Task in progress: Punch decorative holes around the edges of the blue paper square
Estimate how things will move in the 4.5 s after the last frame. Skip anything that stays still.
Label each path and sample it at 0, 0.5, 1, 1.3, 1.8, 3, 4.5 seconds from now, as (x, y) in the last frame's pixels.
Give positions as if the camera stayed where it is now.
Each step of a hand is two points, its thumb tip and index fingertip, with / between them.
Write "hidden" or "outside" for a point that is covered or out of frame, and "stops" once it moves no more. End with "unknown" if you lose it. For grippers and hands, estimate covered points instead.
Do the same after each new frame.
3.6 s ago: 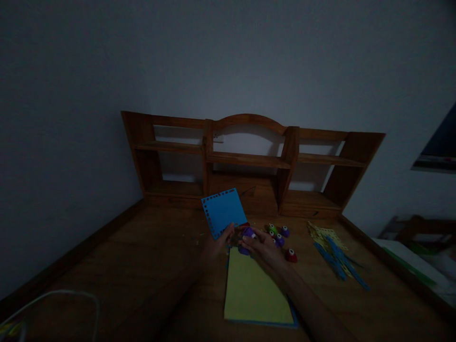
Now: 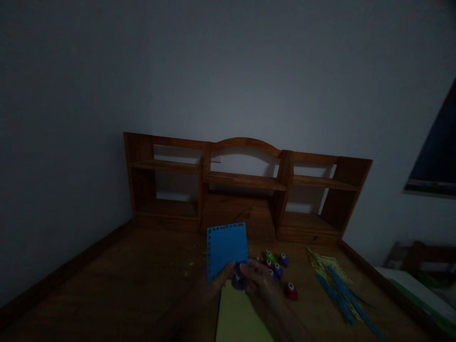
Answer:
blue paper square: (227, 248) (219, 241) (213, 234) (209, 231) (210, 231) (212, 232) (215, 233)
purple craft punch: (241, 267) (239, 265) (255, 254) (256, 258) (262, 257) (266, 259) (244, 312)
right hand: (242, 266)/(240, 268) (238, 272)/(237, 265) (258, 248)/(252, 250) (258, 248)/(244, 254) (263, 247)/(261, 260) (264, 249)/(260, 267) (240, 292)/(249, 304)

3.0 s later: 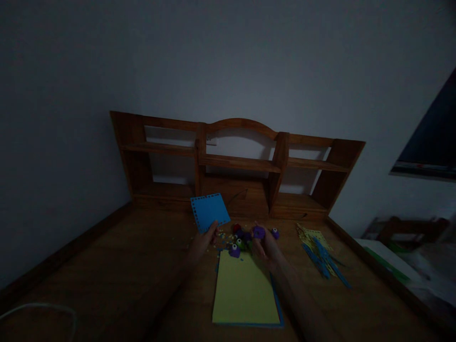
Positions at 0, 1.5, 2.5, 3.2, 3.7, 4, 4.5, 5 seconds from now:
purple craft punch: (259, 232) (239, 273) (245, 273) (255, 296) (253, 315) (255, 325) (253, 307) (261, 232)
right hand: (258, 223)/(253, 238) (235, 258)/(244, 268) (248, 266)/(249, 263) (249, 315)/(257, 284) outside/(254, 301) outside/(256, 311) (248, 331)/(257, 292) (261, 236)/(262, 229)

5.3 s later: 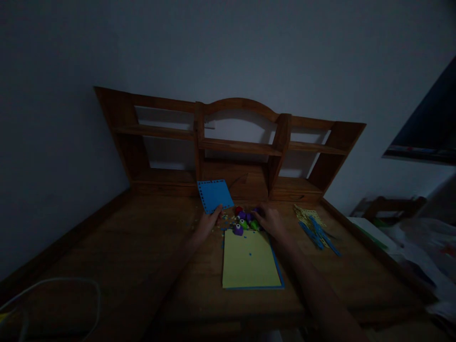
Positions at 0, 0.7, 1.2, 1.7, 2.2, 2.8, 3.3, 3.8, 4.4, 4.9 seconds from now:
blue paper square: (214, 195) (219, 195) (221, 195) (222, 196) (220, 195) (222, 198) (224, 200) (228, 201) stops
green craft punch: (254, 225) (251, 224) (254, 205) (250, 209) (243, 215) (241, 216) (241, 215) (242, 215) stops
left hand: (222, 205)/(222, 213) (225, 209)/(222, 215) (228, 210)/(223, 215) (229, 212)/(226, 214) (228, 209)/(225, 212) (232, 213)/(229, 209) (233, 214)/(230, 210) (233, 215)/(231, 213) stops
right hand: (255, 211)/(256, 209) (246, 227)/(243, 220) (252, 209)/(254, 204) (249, 215)/(247, 204) (242, 223)/(242, 212) (240, 225)/(240, 216) (240, 225)/(241, 216) (242, 223)/(241, 215) (242, 221)/(239, 216) (243, 221)/(244, 217)

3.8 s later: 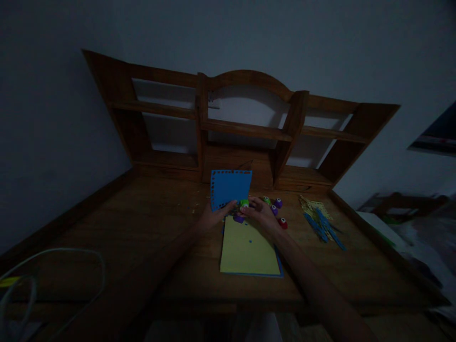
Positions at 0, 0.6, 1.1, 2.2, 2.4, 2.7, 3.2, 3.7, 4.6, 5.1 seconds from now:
blue paper square: (230, 188) (230, 189) (230, 190) (221, 183) (221, 183) (224, 182) (229, 182) (223, 180) stops
green craft punch: (244, 203) (244, 204) (246, 207) (240, 207) (238, 210) (246, 206) (255, 204) (259, 202) stops
left hand: (235, 202)/(233, 200) (236, 203)/(234, 199) (236, 206)/(234, 202) (230, 197)/(229, 205) (229, 195)/(228, 205) (230, 194)/(227, 207) (231, 197)/(227, 206) (226, 193)/(227, 203) stops
right hand: (243, 211)/(244, 202) (244, 209)/(241, 204) (244, 209)/(246, 205) (240, 214)/(238, 207) (242, 208)/(239, 209) (251, 199)/(243, 205) (256, 197)/(250, 198) (262, 192)/(253, 201) (266, 192)/(254, 202) (262, 194)/(258, 205)

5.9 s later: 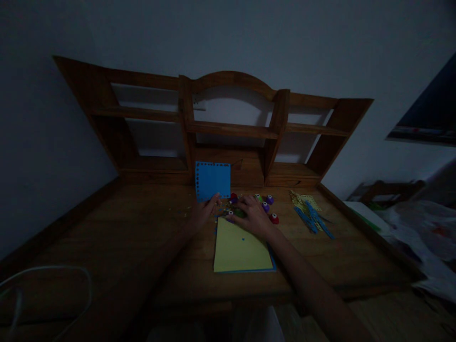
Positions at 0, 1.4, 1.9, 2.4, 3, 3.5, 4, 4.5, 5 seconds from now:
blue paper square: (213, 181) (213, 188) (213, 188) (218, 187) (216, 183) (208, 180) (206, 181) (204, 179) (203, 177)
left hand: (216, 195)/(218, 204) (213, 197)/(223, 207) (212, 198)/(219, 210) (217, 197)/(219, 206) (213, 193)/(213, 204) (215, 197)/(214, 201) (216, 198)/(213, 201) (213, 194)/(215, 194) (214, 194)/(215, 196)
right hand: (231, 218)/(233, 208) (231, 217)/(230, 211) (231, 217)/(231, 211) (232, 212)/(234, 206) (271, 190)/(270, 187) (267, 195)/(264, 195) (269, 196)/(271, 199) (266, 200)/(268, 204) (268, 201)/(268, 205)

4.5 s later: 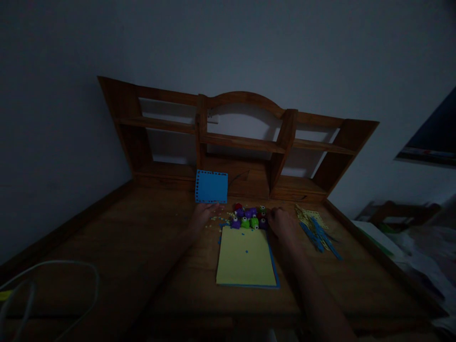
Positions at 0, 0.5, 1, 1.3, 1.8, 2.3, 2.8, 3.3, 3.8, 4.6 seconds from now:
right hand: (271, 213)/(273, 217) (273, 214)/(273, 218) (272, 214)/(272, 218) (272, 213)/(272, 217) (272, 213)/(273, 217) (260, 209)/(258, 208) (244, 224)/(241, 219) (283, 202)/(279, 200) (280, 204)/(278, 203) (261, 214)/(261, 211)

